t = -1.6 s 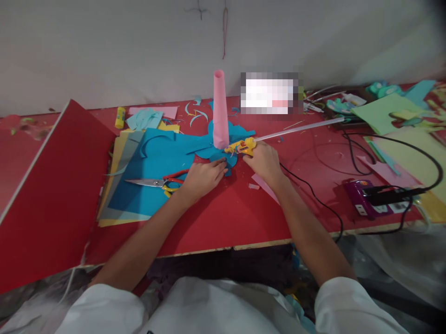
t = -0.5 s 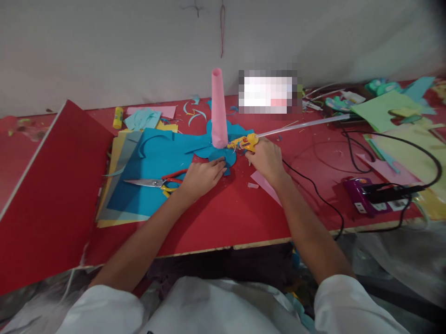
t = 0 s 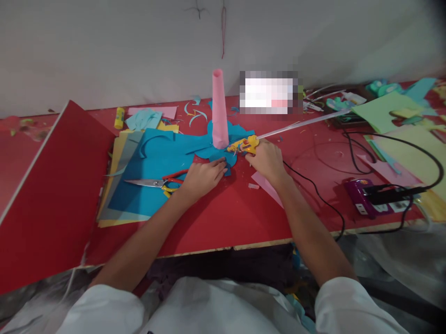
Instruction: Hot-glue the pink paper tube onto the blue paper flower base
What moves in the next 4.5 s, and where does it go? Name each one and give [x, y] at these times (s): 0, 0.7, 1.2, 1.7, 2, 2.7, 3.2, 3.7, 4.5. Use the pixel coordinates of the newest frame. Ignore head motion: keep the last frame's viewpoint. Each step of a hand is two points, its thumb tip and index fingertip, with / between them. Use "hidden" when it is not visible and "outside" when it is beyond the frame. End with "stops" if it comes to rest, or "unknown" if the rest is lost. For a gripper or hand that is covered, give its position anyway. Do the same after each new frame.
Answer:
yellow hot glue gun: [249, 145] [246, 145] [246, 145] [248, 144] [248, 144] [257, 138] [275, 131] [285, 138] [299, 149]
right hand: [251, 154]/[249, 146] [248, 153]/[247, 147] [249, 153]/[248, 145] [245, 150]/[247, 144] [246, 150]/[248, 144] [244, 144]/[248, 147] [252, 132]/[256, 139] unknown

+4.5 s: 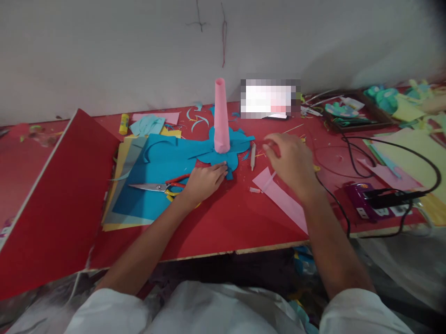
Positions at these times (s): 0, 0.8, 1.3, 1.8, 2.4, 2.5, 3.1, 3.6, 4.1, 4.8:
pink paper tube with blue flower base: [222, 133] [223, 110] [244, 136] [238, 139] [229, 145] stops
left hand: [224, 173]/[227, 169] [197, 151]/[195, 144] [204, 150]/[207, 152] [206, 152]/[210, 152] [208, 166]/[204, 163] [208, 166]/[204, 164] [207, 167]/[201, 165] [205, 169]/[199, 163] [203, 167]/[196, 162] [202, 168]/[196, 162]
right hand: [266, 147]/[263, 141] [213, 115]/[224, 103] [266, 123]/[266, 129] unknown

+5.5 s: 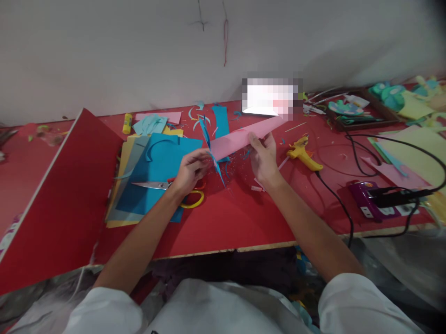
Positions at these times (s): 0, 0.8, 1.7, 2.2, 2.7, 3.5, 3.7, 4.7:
left hand: [208, 166]/[207, 161] [196, 159]/[199, 155] [189, 146]/[187, 147] [190, 148]/[190, 147] [192, 149]/[191, 148] [192, 150]/[192, 148] [193, 149]/[192, 148] [194, 144]/[194, 147]
right hand: [251, 134]/[255, 126] [258, 130]/[258, 119] [247, 142]/[241, 132] [243, 146]/[234, 146] [250, 154]/[248, 158] [245, 152]/[246, 160] [241, 152]/[250, 161] [254, 140]/[251, 150]

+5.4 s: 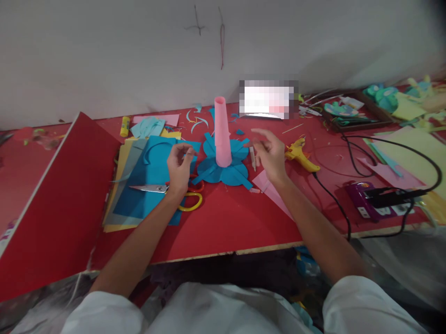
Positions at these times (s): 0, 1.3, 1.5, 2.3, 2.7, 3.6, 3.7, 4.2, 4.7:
pink paper tube with blue flower base: [223, 147] [223, 147] [223, 147] [223, 147] [223, 147] [223, 147] [223, 147] [223, 146] [234, 149]
right hand: [253, 140]/[250, 134] [257, 147]/[251, 143] [256, 147]/[252, 141] [259, 152]/[256, 142] [259, 153]/[255, 154] [256, 144]/[258, 147] [255, 143]/[257, 148] [245, 145]/[244, 142] [242, 152]/[244, 149]

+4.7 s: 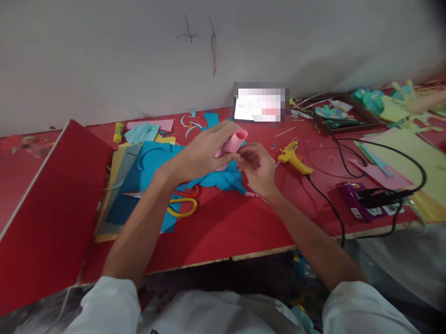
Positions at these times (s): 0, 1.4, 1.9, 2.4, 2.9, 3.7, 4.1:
pink paper tube with blue flower base: [227, 154] [211, 141] [216, 147] [213, 146] stops
left hand: [235, 155]/[233, 138] [218, 131]/[219, 106] [224, 138]/[222, 125] [219, 137]/[219, 118] [216, 133]/[215, 117] [219, 139]/[218, 114] [213, 133]/[214, 108]
right hand: [235, 157]/[237, 154] [249, 142]/[247, 148] [254, 141]/[252, 146] [255, 141]/[253, 145] [253, 142]/[251, 147] stops

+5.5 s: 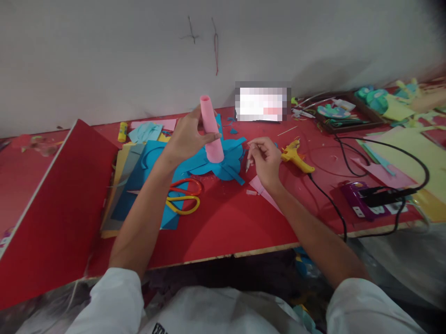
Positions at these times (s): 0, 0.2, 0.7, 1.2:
left hand: [218, 136]/[216, 117] [221, 137]/[219, 120] [220, 139]/[220, 117] [221, 142]/[221, 129]

